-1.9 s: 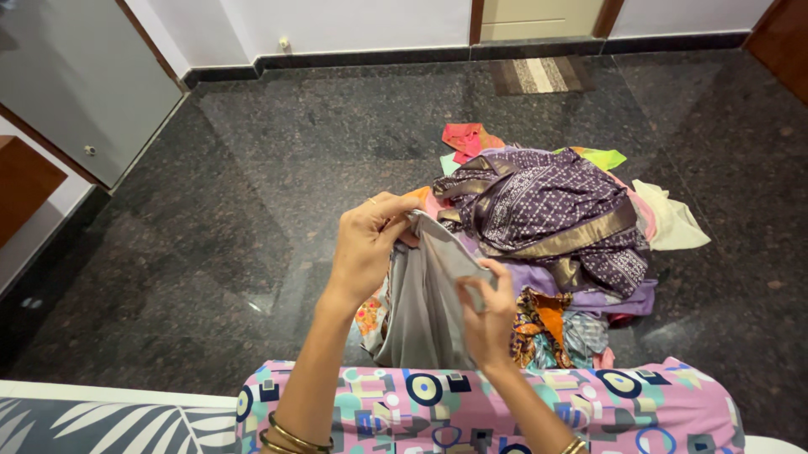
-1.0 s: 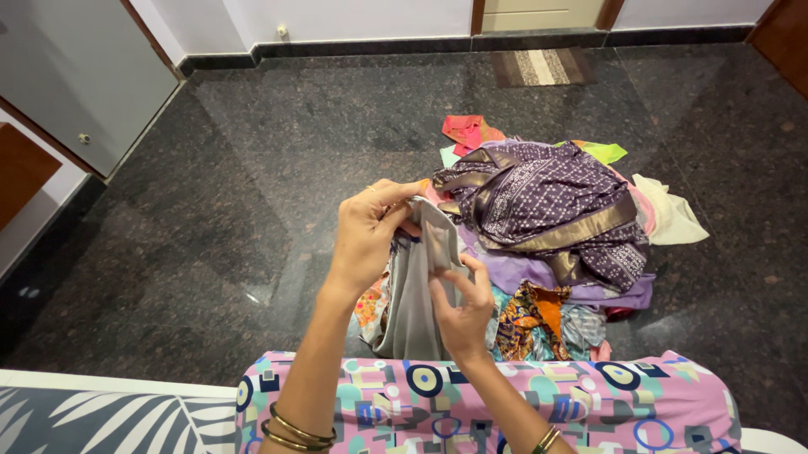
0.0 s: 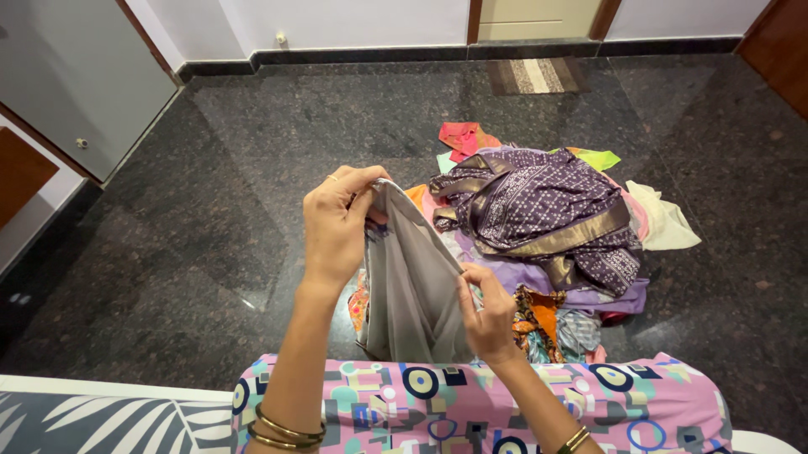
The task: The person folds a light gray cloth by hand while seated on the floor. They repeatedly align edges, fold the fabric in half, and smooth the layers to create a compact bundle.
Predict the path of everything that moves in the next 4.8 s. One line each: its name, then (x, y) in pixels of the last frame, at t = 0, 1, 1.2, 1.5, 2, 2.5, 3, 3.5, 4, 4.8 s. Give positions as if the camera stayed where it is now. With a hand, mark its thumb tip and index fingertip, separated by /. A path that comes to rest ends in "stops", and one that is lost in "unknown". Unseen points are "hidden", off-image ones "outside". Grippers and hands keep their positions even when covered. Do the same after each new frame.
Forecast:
light gray cloth: (413, 284) (409, 291) (407, 295) (406, 297) (406, 287) (399, 284) (391, 283) (392, 284) (400, 288) (397, 282)
left hand: (371, 187)/(385, 176) (365, 209)/(368, 200) (361, 214)/(364, 203) (365, 217)/(367, 206) (376, 200)/(378, 190) (387, 197)/(388, 187) (377, 197)/(379, 191) (345, 189)/(349, 179) (353, 200)/(357, 193) (384, 181)/(391, 175)
right hand: (461, 278)/(465, 275) (467, 286)/(469, 284) (462, 283)/(466, 283) (459, 276)/(464, 265) (454, 274)/(454, 269) (413, 297)/(414, 289) (400, 299)/(408, 288) (435, 289)/(438, 287) (451, 275)/(454, 276) (414, 288)/(420, 276)

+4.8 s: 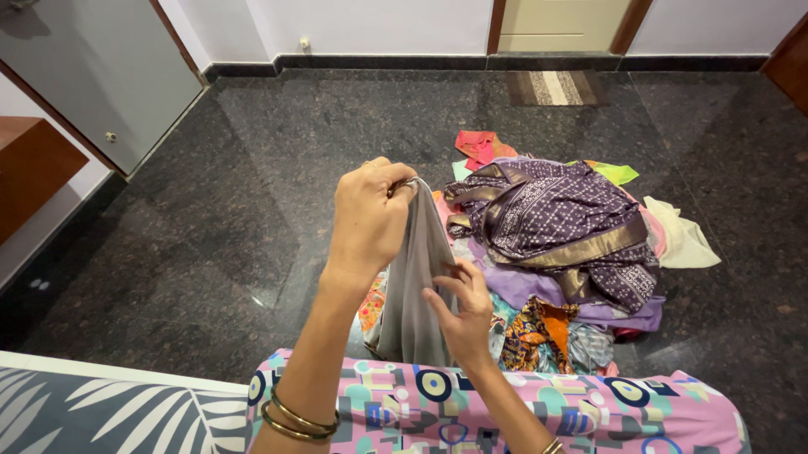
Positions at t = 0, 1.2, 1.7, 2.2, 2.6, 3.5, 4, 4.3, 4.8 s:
light gray cloth: (414, 284) (418, 306) (428, 331) (404, 292) (402, 286) (429, 303) (430, 310) (422, 309) (423, 311)
left hand: (408, 182)/(414, 178) (326, 223)/(338, 227) (435, 290)/(435, 275) (396, 202)/(410, 195) (374, 178)/(382, 168) (401, 230)/(408, 213) (427, 242)/(429, 238) (428, 242)/(426, 241) (423, 240)/(421, 238)
right hand: (428, 291)/(436, 280) (476, 281)/(467, 284) (448, 299)/(444, 305) (433, 320)/(435, 303) (465, 300)/(461, 291) (487, 291)/(501, 266) (453, 287)/(456, 275) (442, 280)/(452, 266) (441, 279)/(454, 261)

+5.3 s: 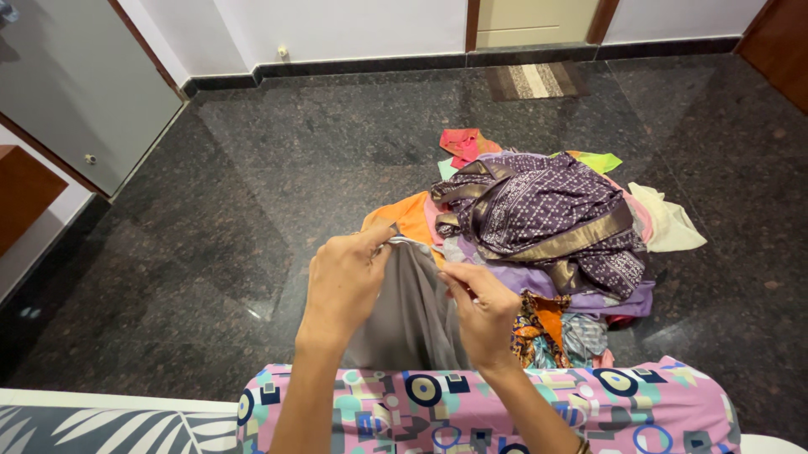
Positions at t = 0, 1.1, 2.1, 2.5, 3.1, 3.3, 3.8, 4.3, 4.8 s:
light gray cloth: (409, 313) (420, 315) (401, 311) (419, 296) (406, 309) (403, 313) (405, 324) (415, 323) (403, 322)
left hand: (390, 243)/(393, 232) (388, 263)/(398, 265) (386, 244)/(391, 245) (359, 221)/(361, 214) (390, 241)/(398, 230) (388, 248)/(396, 234) (389, 278)/(398, 261) (369, 275)/(380, 261) (374, 273)/(385, 259)
right hand: (445, 275)/(445, 267) (488, 280)/(484, 278) (428, 310)/(430, 298) (489, 271)/(490, 268) (461, 336)/(460, 312) (450, 324)/(437, 301) (441, 321)/(435, 294) (462, 290)/(461, 285) (426, 321)/(431, 305)

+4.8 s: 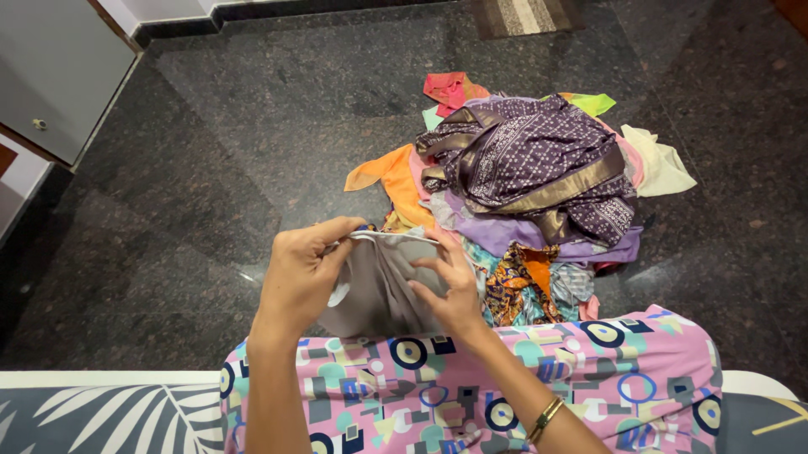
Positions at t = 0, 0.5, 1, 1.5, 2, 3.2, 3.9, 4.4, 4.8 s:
light gray cloth: (385, 288) (380, 289) (383, 284) (384, 283) (398, 294) (392, 288) (375, 278) (359, 281) (362, 279)
left hand: (349, 240)/(361, 224) (345, 243)/(356, 228) (321, 231)/(324, 215) (320, 230)/(322, 214) (341, 270)/(343, 269) (343, 251)/(331, 267) (346, 220)/(339, 230) (342, 223)/(336, 235) (325, 219)/(322, 230)
right hand: (411, 284)/(415, 267) (404, 294)/(408, 278) (444, 270)/(448, 261) (460, 264)/(462, 262) (479, 255)/(481, 253) (473, 247)/(476, 241) (436, 260)/(441, 251) (396, 287)/(398, 263) (414, 284)/(421, 272)

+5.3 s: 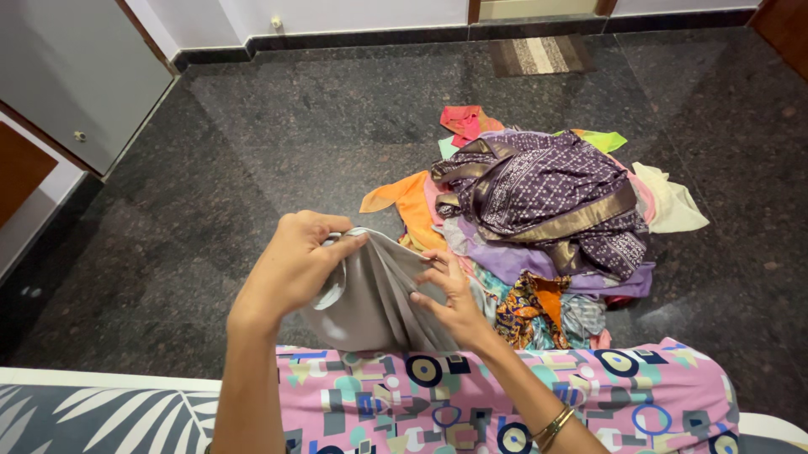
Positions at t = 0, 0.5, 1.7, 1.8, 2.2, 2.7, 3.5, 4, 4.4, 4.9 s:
light gray cloth: (374, 298) (388, 300) (392, 283) (391, 283) (384, 290) (394, 305) (400, 295) (434, 320) (408, 285) (418, 259)
left hand: (361, 239)/(357, 249) (342, 240)/(331, 251) (386, 191)/(380, 203) (384, 193)/(380, 205) (342, 213)/(331, 223) (343, 262)/(324, 277) (317, 215)/(316, 212) (445, 285)/(450, 276) (389, 197)/(393, 202) (255, 186)/(265, 193)
right hand: (413, 301)/(417, 286) (461, 282)/(467, 278) (422, 291)/(430, 278) (419, 292)/(429, 278) (448, 291)/(453, 285) (472, 271)/(475, 271) (466, 250)/(461, 248) (450, 280)/(445, 286) (439, 308)/(435, 296) (600, 179)/(592, 172)

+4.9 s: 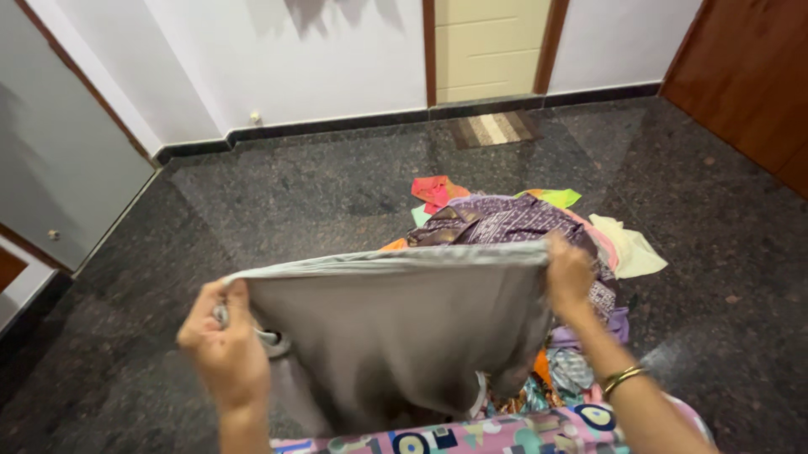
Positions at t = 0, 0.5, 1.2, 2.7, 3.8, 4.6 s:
light gray cloth: (398, 330) (567, 340) (500, 389) (440, 387) (374, 322) (390, 361)
left hand: (238, 278)/(247, 283) (401, 288)/(401, 279) (402, 334)/(405, 327) (376, 328)/(377, 315) (225, 206)/(222, 214) (314, 295)/(318, 291)
right hand: (554, 239)/(547, 233) outside (594, 428)/(599, 409) (488, 363)/(483, 364) (453, 245)/(452, 247) (452, 347)/(451, 334)

